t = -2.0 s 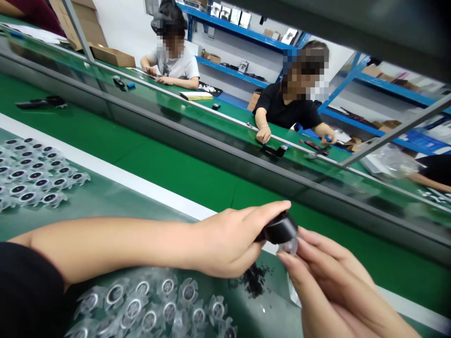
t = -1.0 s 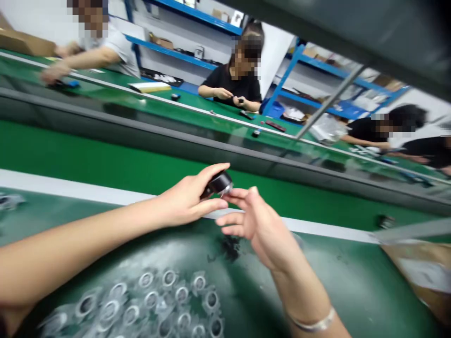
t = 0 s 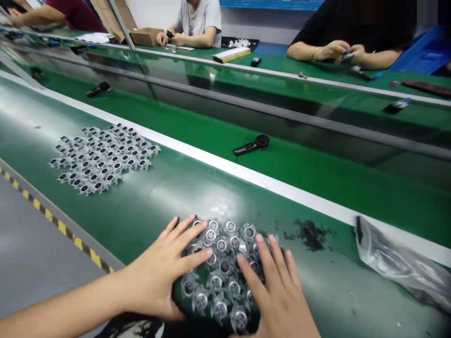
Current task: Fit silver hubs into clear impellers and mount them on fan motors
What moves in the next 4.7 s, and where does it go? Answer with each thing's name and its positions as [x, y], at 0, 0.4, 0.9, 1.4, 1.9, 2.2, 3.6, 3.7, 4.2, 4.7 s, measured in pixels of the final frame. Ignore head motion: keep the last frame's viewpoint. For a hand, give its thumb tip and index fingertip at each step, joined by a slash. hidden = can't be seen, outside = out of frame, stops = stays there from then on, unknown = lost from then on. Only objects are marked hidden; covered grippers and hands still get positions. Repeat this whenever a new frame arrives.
pile of clear impellers: [222, 272] [222, 247] [217, 252] stops
left hand: [184, 315]/[212, 249] [208, 287]/[214, 209] [225, 204]/[229, 198] [233, 189]/[232, 191] [235, 219]/[237, 211] [225, 223]/[228, 217] [242, 229]/[245, 219] [243, 229]/[247, 221] [246, 228]/[250, 222] [253, 223]/[251, 224]
right hand: [227, 323]/[235, 255] [241, 264]/[249, 206] [265, 203]/[257, 203] [269, 203]/[263, 200] [259, 214]/[257, 213] [266, 224]/[257, 224] [252, 245]/[250, 249] [250, 254]/[247, 258] [278, 245]/[280, 236] [277, 246]/[273, 233]

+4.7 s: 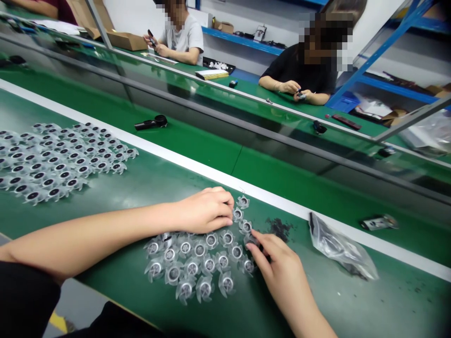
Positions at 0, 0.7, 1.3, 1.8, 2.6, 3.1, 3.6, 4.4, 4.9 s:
clear impeller with silver hub: hidden [221, 196] [221, 196] [220, 196] [217, 191] [223, 192] [223, 196] [227, 187] [228, 188]
left hand: [232, 223]/[230, 225] [220, 262]/[216, 255] [225, 238]/[217, 237] [225, 208]/[227, 198] [219, 192]/[224, 188] [226, 201]/[227, 193] [223, 203]/[226, 195] [224, 193]/[229, 184] [224, 195]/[230, 188]
right hand: [253, 243]/[250, 232] [247, 273]/[247, 266] [225, 293]/[229, 273] [241, 299]/[241, 296] unknown

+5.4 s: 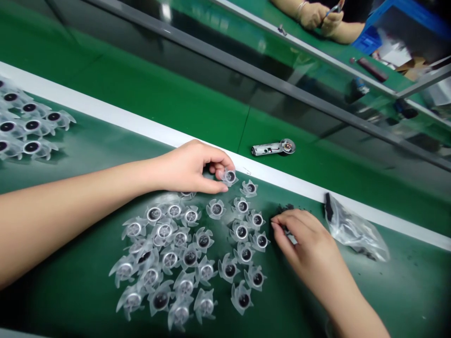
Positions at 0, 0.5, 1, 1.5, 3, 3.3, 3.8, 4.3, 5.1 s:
black handheld fan body: [273, 148] [273, 148] [273, 148] [273, 148] [310, 192] [295, 185] [289, 196] [283, 205] [271, 217]
clear impeller with silver hub: [230, 177] [236, 186] [252, 240] [251, 243] hidden hidden [243, 174] [242, 182] [230, 188]
left hand: [224, 188]/[231, 176] [228, 198]/[237, 184] [256, 278]/[257, 248] [258, 280]/[254, 247] unknown
right hand: [275, 226]/[273, 224] [281, 224]/[281, 230] [270, 242]/[266, 247] [270, 253]/[262, 253] unknown

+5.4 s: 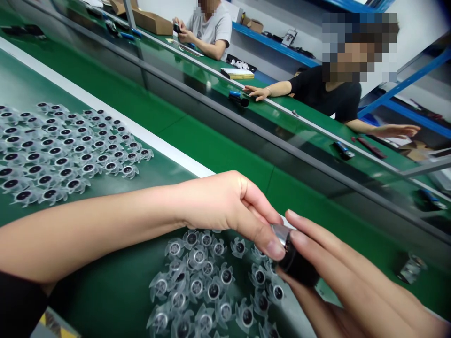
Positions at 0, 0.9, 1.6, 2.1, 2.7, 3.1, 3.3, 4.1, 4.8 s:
black handheld fan body: [299, 263] [296, 254] [325, 260] [351, 291] outside [342, 336] [345, 271] [244, 154] [244, 154]
clear impeller with silver hub: [281, 235] [279, 229] [298, 250] [313, 282] outside [307, 318] [317, 264] hidden hidden
clear impeller with silver hub: hidden hidden hidden hidden hidden hidden hidden [260, 237] [287, 230]
left hand: [286, 260]/[288, 232] [293, 263]/[290, 234] [308, 281]/[283, 236] [302, 314]/[297, 213] outside/[364, 257] outside/[371, 267] [295, 281]/[316, 209] [253, 238]/[272, 243] [290, 248]/[290, 233]
right hand: [293, 275]/[293, 235] [286, 264]/[292, 221] [277, 259]/[307, 206] [285, 276]/[311, 227] [272, 312]/[299, 280] [275, 300]/[295, 287] [294, 248]/[309, 232] [305, 274]/[297, 272] [295, 271]/[285, 272]

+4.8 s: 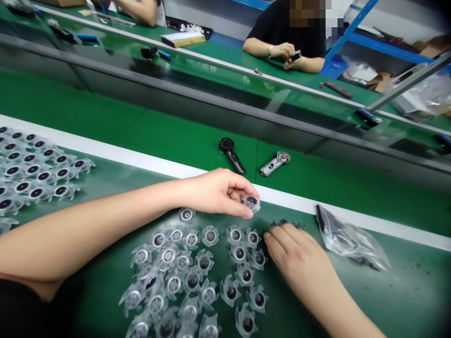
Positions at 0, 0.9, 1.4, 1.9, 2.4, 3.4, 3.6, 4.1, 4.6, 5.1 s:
black handheld fan body: [275, 164] [275, 164] [275, 164] [275, 164] [253, 155] [271, 197] [269, 197] [268, 204] [264, 216] [303, 205]
clear impeller with silver hub: [252, 202] [260, 239] [260, 253] [280, 261] [270, 207] [256, 188] [253, 189] [248, 191] [247, 203] [272, 191]
left hand: [253, 220]/[257, 203] [266, 266]/[261, 245] [259, 260]/[255, 244] [286, 315]/[293, 256] [275, 264]/[281, 201] [265, 210]/[277, 172] [269, 220]/[271, 180] [266, 234]/[262, 184] [268, 250]/[272, 205] [271, 235]/[286, 175]
right hand: [271, 236]/[264, 239] [277, 250]/[272, 250] [271, 245]/[275, 248] [251, 162]/[256, 152] [248, 159]/[252, 146] [270, 215]/[282, 173] [268, 217]/[282, 175] [273, 225]/[280, 189] [270, 234]/[269, 198] [288, 236]/[312, 184]

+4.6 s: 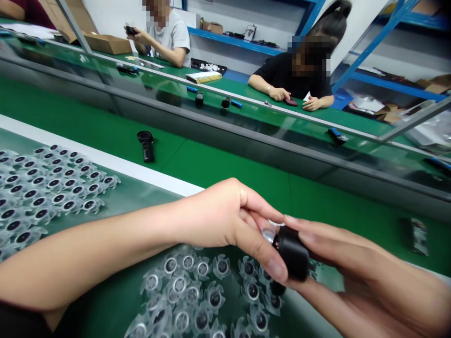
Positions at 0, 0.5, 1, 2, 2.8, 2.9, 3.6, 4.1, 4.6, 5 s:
black handheld fan body: [290, 255] [332, 250] [319, 263] [246, 185] stops
black handheld fan body: [417, 235] [417, 235] [417, 235] [417, 235] [417, 235] [417, 235] [417, 235] [417, 235] [337, 234] [327, 283]
clear impeller with silver hub: [270, 238] [298, 232] [302, 251] hidden hidden hidden hidden hidden hidden hidden
clear impeller with silver hub: hidden hidden hidden [248, 260] [265, 246] [270, 258] [286, 271] [289, 258] [294, 246] [295, 253]
small black ring: hidden hidden hidden hidden [288, 263] [290, 275] [295, 274] [297, 261] [302, 250] hidden
left hand: [298, 295]/[295, 242] [303, 280]/[311, 215] [307, 265]/[297, 225] [249, 264]/[259, 267] [261, 264]/[270, 250] [267, 277]/[277, 259] [299, 315]/[294, 271] [304, 298]/[297, 254] [305, 286]/[306, 240] [308, 296]/[299, 245]
right hand: [293, 274]/[292, 235] [313, 279]/[336, 226] [305, 280]/[323, 238] [293, 280]/[286, 282] [289, 265]/[288, 275] [294, 270]/[291, 278] [299, 284]/[293, 282] [315, 199]/[336, 194] [301, 223]/[306, 227] [290, 275]/[291, 257]

